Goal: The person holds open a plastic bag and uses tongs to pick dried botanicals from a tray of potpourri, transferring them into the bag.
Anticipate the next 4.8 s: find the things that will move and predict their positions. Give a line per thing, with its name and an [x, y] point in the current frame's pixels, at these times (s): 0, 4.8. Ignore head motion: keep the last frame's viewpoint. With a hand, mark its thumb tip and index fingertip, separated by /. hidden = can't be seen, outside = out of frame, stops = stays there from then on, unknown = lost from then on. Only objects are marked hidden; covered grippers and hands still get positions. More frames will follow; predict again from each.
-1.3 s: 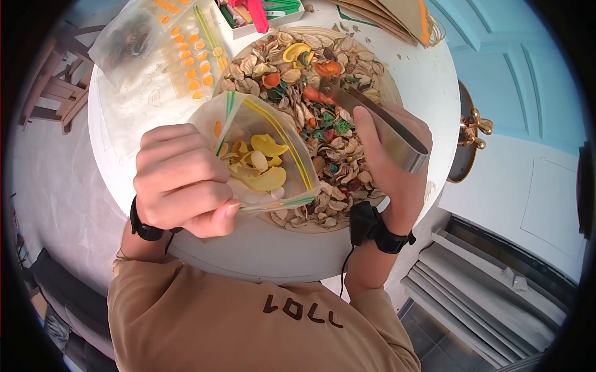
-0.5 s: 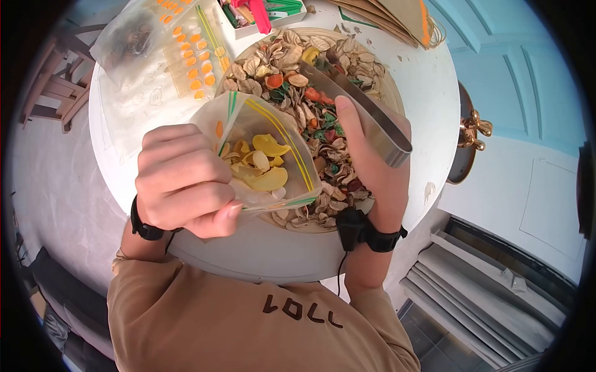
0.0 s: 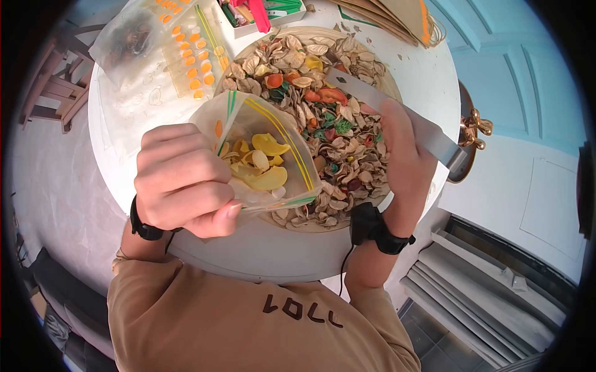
metal tongs: [399, 113] [383, 124]
curved yellow dried peel: [314, 62] [288, 110]
right hand: [390, 103]/[375, 106] [378, 123]/[373, 119]

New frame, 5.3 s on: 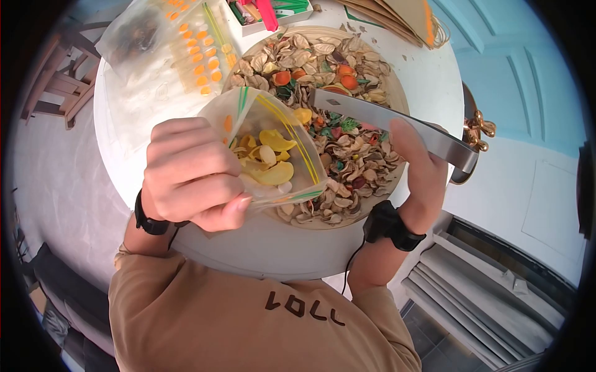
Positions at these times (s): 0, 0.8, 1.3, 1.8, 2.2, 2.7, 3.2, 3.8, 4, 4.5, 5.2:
clear zip bag with yellow botanicals: [267, 151] [266, 151] [266, 152] [258, 156] [251, 173] [145, 200] [127, 216] [133, 219] [148, 228] [188, 219] [219, 183]
metal tongs: [393, 124] [401, 133] [393, 163] [408, 144] [434, 155] [454, 162] [421, 153] [443, 156] [439, 153] [432, 159] [428, 158]
curved yellow dried peel: [303, 116] [307, 107] [282, 144] [280, 152] [287, 177] hidden hidden hidden hidden hidden hidden
left hand: [250, 183]/[221, 184] [249, 182]/[220, 183] [251, 183]/[222, 184] [239, 180]/[213, 182] [222, 202]/[194, 207] [90, 288]/[100, 284] [86, 292]/[95, 290] [62, 285]/[78, 274] [77, 300]/[85, 278] [143, 303]/[133, 256] [201, 256]/[129, 195]
right hand: [390, 123]/[385, 118] [400, 136]/[405, 127] [392, 177]/[401, 147] [421, 154]/[424, 137] [438, 170]/[432, 156] [459, 173]/[451, 172] [426, 161]/[419, 145] [447, 160]/[445, 149] [444, 156]/[442, 148] [432, 167]/[433, 155] [421, 164]/[423, 143]

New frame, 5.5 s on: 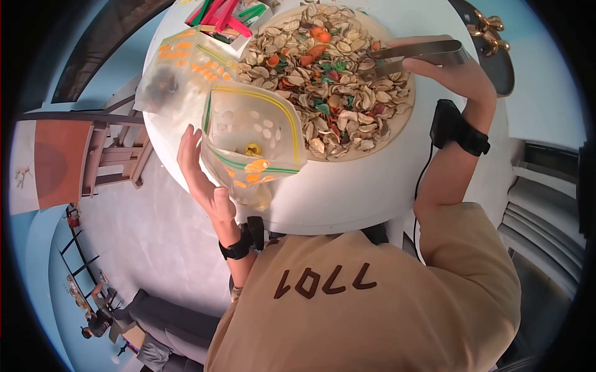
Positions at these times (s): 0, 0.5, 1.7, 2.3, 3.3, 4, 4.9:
clear zip bag with yellow botanicals: [250, 141] [250, 141] [251, 133] [266, 131] [269, 129] [268, 133] [273, 130]
metal tongs: [415, 56] [415, 61] [434, 58] [419, 59] [421, 51] [405, 56] [409, 58]
left hand: [222, 184]/[190, 132] [238, 177]/[196, 106] [223, 147]/[207, 108] [243, 138]/[230, 110] [231, 98]/[250, 80] [222, 94]/[256, 72] [232, 81]/[249, 58]
right hand: [405, 63]/[397, 49] [406, 64]/[397, 54] [424, 67]/[413, 52] [412, 72]/[400, 57] [411, 59]/[400, 50] [397, 69]/[384, 53] [400, 72]/[385, 54]

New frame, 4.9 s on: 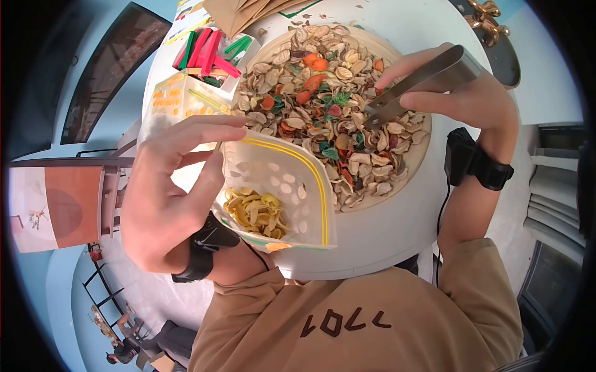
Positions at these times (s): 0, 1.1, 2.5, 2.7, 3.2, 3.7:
metal tongs: [421, 84] [420, 85] [424, 69] [422, 72] [424, 70] [410, 74]
small yellow dried pod: hidden [364, 121] [352, 107] [352, 108] [356, 112] [359, 117]
left hand: [213, 157]/[225, 127] [208, 162]/[233, 134] [217, 154]/[239, 133] [217, 153]/[236, 130] [216, 152]/[233, 133] unknown
right hand: [412, 103]/[391, 84] [411, 102]/[395, 88] [409, 80]/[402, 72] [407, 83]/[398, 73] [410, 79]/[404, 72] [396, 87]/[386, 79]

